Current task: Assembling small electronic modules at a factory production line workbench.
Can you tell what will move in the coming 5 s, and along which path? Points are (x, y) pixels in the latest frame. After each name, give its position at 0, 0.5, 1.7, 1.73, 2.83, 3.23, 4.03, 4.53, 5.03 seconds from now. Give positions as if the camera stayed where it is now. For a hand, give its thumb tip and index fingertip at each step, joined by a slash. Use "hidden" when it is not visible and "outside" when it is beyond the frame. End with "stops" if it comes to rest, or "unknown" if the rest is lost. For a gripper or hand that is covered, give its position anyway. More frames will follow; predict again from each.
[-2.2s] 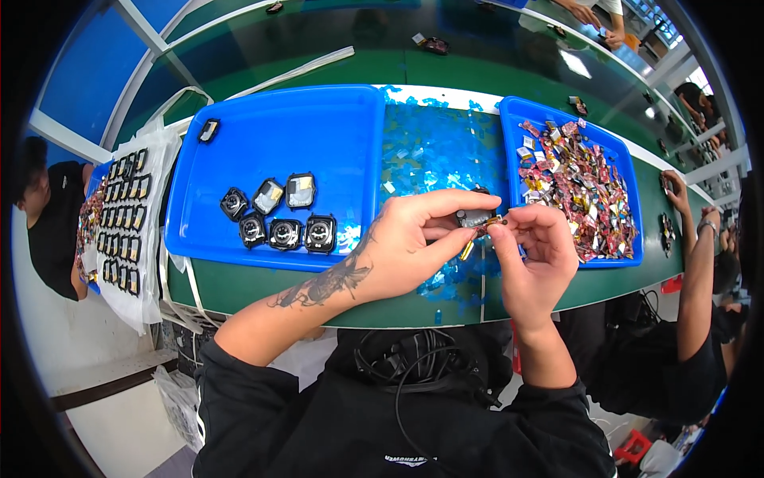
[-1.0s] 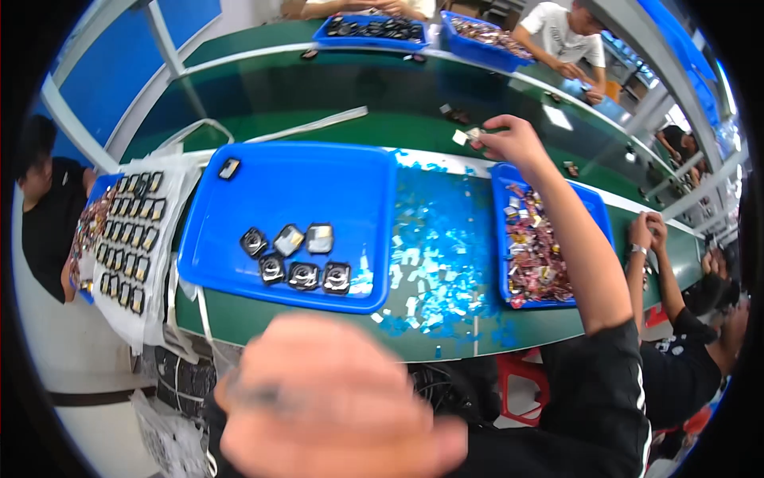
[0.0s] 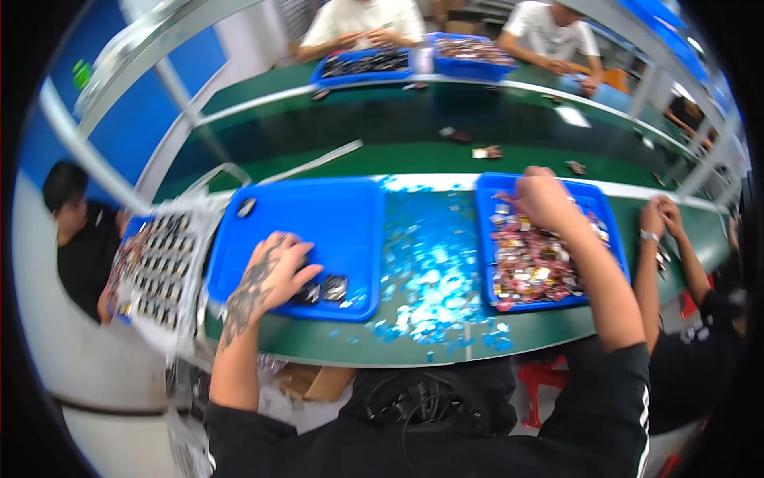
black watch case: (293, 264) (282, 267) (422, 250) (421, 251) (429, 256) (436, 251) (455, 249) (461, 249) (459, 256)
red circuit board with battery: hidden (548, 202) (442, 280) (441, 278) (459, 273) (465, 274) (464, 271) (460, 281) (457, 292)
left hand: (317, 274)/(309, 248) (290, 277)/(271, 256) (445, 287)/(444, 275) (448, 285)/(446, 273) (452, 268)/(451, 259) (458, 267)/(456, 264) (439, 256)/(443, 224) (446, 261)/(453, 234) (444, 264)/(453, 237)
right hand: (519, 200)/(525, 194) (555, 207)/(553, 203) (461, 277)/(461, 270) (462, 276)/(462, 269) (465, 248)/(464, 243) (465, 258)/(465, 244) (460, 256)/(462, 249) (455, 256)/(459, 249) (458, 259)/(472, 257)

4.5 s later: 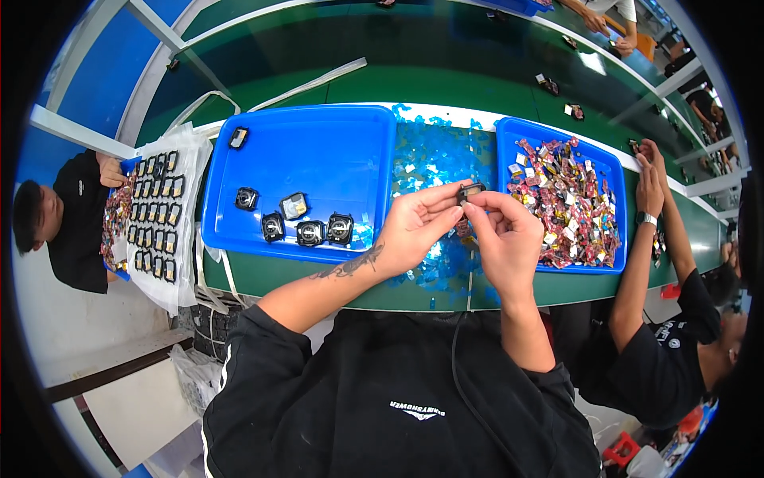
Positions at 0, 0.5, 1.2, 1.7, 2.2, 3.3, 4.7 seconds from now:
black watch case: (472, 194) (472, 201) (458, 198) (468, 219) (477, 209) (535, 91) (535, 91)
black watch case: (294, 206) (294, 206) (294, 206) (294, 206) (294, 206) (300, 201) (446, 205)
red circuit board with battery: (466, 222) (464, 232) (470, 231) (475, 240) (483, 224) (542, 98) (542, 98)
left hand: (459, 213)/(468, 183) (457, 217)/(468, 186) (451, 219)/(464, 204) (452, 241)/(456, 230) (462, 231)/(476, 202) (305, 202)/(300, 192) (455, 220)/(464, 212)
right hand: (469, 208)/(474, 202) (471, 211)/(485, 212) (476, 239)/(484, 226) (479, 239)/(481, 231) (476, 227)/(491, 216) (491, 91)/(500, 84) (466, 197)/(457, 189)

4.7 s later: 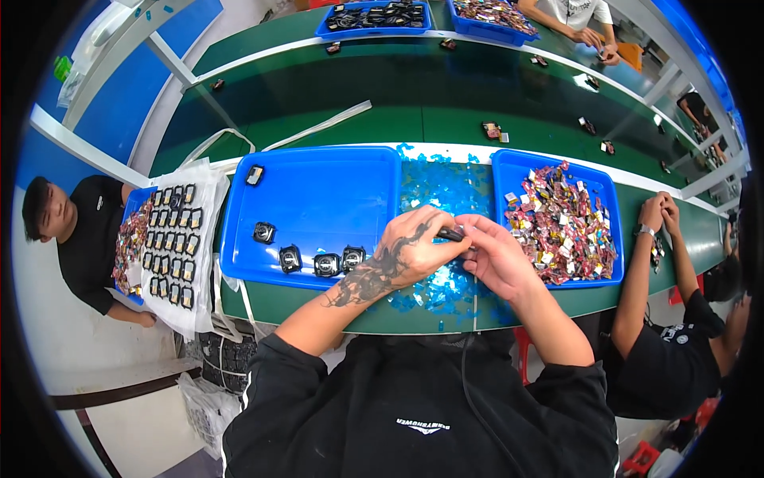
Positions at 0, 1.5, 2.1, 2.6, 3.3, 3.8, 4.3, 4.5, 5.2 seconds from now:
black watch case: (450, 234) (431, 208) (451, 207) (458, 220) (458, 222) (450, 206) (455, 230) (461, 228) (446, 240)
red circuit board with battery: (467, 247) (458, 229) (471, 231) (454, 241) (453, 246) (456, 233) (465, 249) (465, 236) (462, 237)
left hand: (459, 248)/(466, 240) (458, 234)/(456, 232) (449, 227)/(455, 191) (454, 241)/(464, 207) (454, 242)/(464, 210) (450, 230)/(464, 208) (458, 249)/(467, 240) (463, 249)/(470, 241) (461, 252)/(473, 227)
right hand: (468, 226)/(460, 219) (481, 232)/(475, 213) (476, 235)/(473, 226) (464, 234)/(467, 229) (463, 233)/(474, 233) (464, 248)/(473, 232) (481, 243)/(485, 238) (475, 245)/(487, 228) (474, 243)/(488, 217)

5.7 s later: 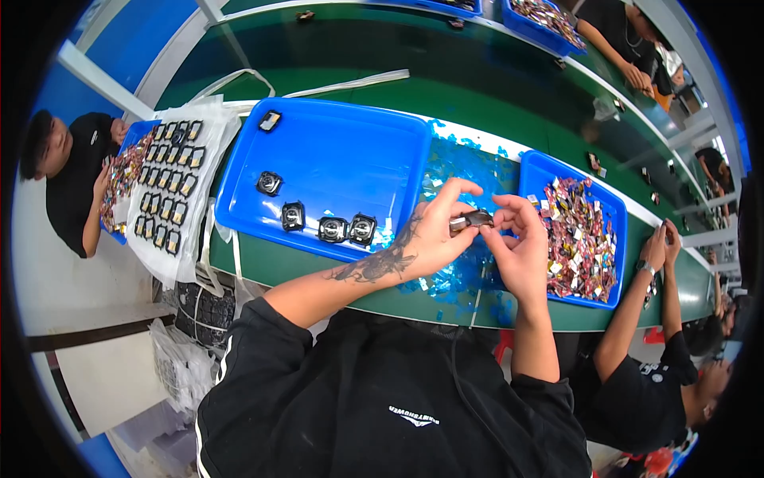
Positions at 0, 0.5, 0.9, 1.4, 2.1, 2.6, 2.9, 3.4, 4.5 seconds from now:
black watch case: (469, 221) (505, 113) (568, 134) stops
black watch case: (362, 229) (371, 225) (411, 206) (472, 226) (469, 215) (464, 214) (458, 211) (462, 217) (459, 203)
red circuit board with battery: (482, 219) (499, 107) (565, 127) stops
red circuit board with battery: hidden hidden hidden hidden (606, 210) (539, 236) (509, 247) (489, 242) (478, 224)
left hand: (473, 231)/(478, 189) (373, 233)/(377, 203) (416, 214)/(414, 207) (472, 229)/(480, 226) (472, 214)/(474, 211) (468, 214)/(472, 203) (466, 207)/(473, 193) (476, 251)/(480, 241) (463, 218)/(472, 183)
right hand: (484, 229)/(497, 202) (502, 127)/(514, 113) (453, 164)/(446, 166) (492, 238)/(492, 233) (609, 209)/(611, 207) (552, 233)/(556, 227) (525, 236)/(529, 229) (496, 242)/(495, 239) (485, 235)/(484, 222)

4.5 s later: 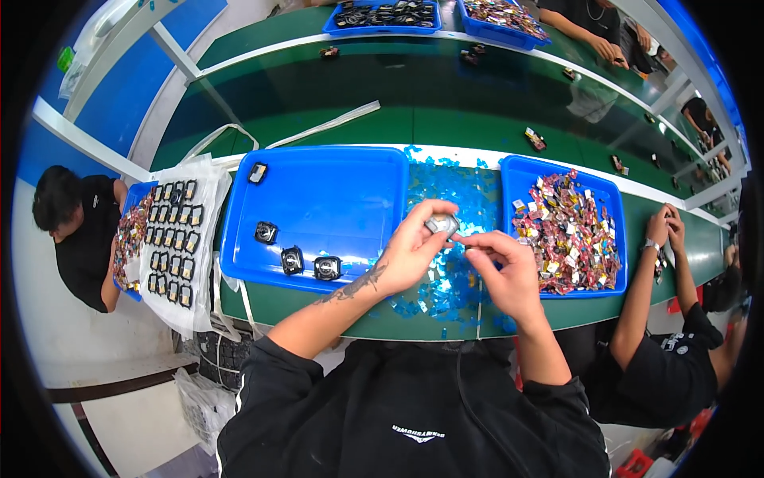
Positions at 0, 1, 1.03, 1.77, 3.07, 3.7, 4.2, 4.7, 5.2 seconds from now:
black watch case: (442, 225) (473, 228) (473, 228) (467, 220) (465, 240) (462, 242) (481, 125) (555, 132) (555, 132)
black watch case: (327, 268) (327, 268) (327, 268) (327, 268) (327, 268) (327, 268) (326, 268) (447, 223) (441, 223)
red circuit board with battery: (462, 241) (470, 244) (470, 245) (473, 251) (477, 262) (461, 263) (474, 120) (553, 126) (553, 126)
left hand: (448, 238)/(451, 203) (455, 247)/(466, 216) (455, 247)/(466, 218) (451, 239)/(470, 220) (462, 264)/(473, 238) (459, 254)/(468, 217) (330, 277)/(321, 255) (437, 243)/(454, 228) (440, 220)/(451, 219)
right hand: (471, 251)/(468, 238) (467, 244)/(471, 238) (467, 245)/(471, 239) (480, 259)/(482, 247) (475, 258)/(486, 234) (463, 254)/(478, 224) (476, 134)/(487, 119) (451, 225)/(439, 221) (563, 201)/(573, 202)

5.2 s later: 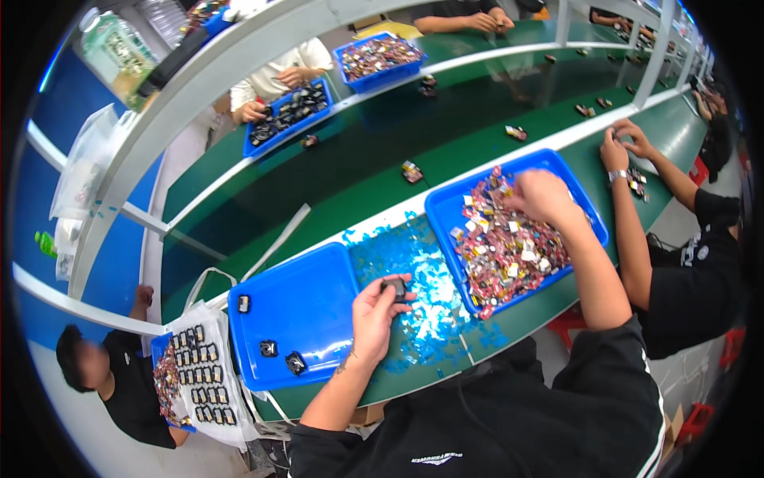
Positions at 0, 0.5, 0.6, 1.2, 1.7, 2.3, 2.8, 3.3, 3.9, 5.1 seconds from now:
black watch case: (393, 288) (389, 282) (395, 284) (400, 299) (393, 292) (384, 287) (380, 293) (391, 287) (405, 286) (419, 295)
red circuit board with battery: (511, 191) (479, 262) (446, 304) (433, 309) (426, 297) (429, 297) (439, 301) (427, 312) (414, 299) (424, 311)
left hand: (393, 285)/(404, 278) (417, 299)/(413, 272) (424, 306)/(422, 286) (428, 318)/(427, 309) (423, 309)/(419, 301) (407, 293)/(410, 278) (406, 299)/(402, 296) (394, 291)/(394, 264) (408, 299)/(407, 274) (410, 303)/(412, 282)
right hand: (505, 202)/(516, 197) (487, 252)/(489, 248) (457, 285)/(461, 281) (435, 309)/(437, 306) (436, 286)/(431, 275) (432, 285)/(426, 279) (439, 287)/(432, 281) (428, 304)/(427, 295) (417, 294)/(419, 288) (422, 299)/(446, 293)

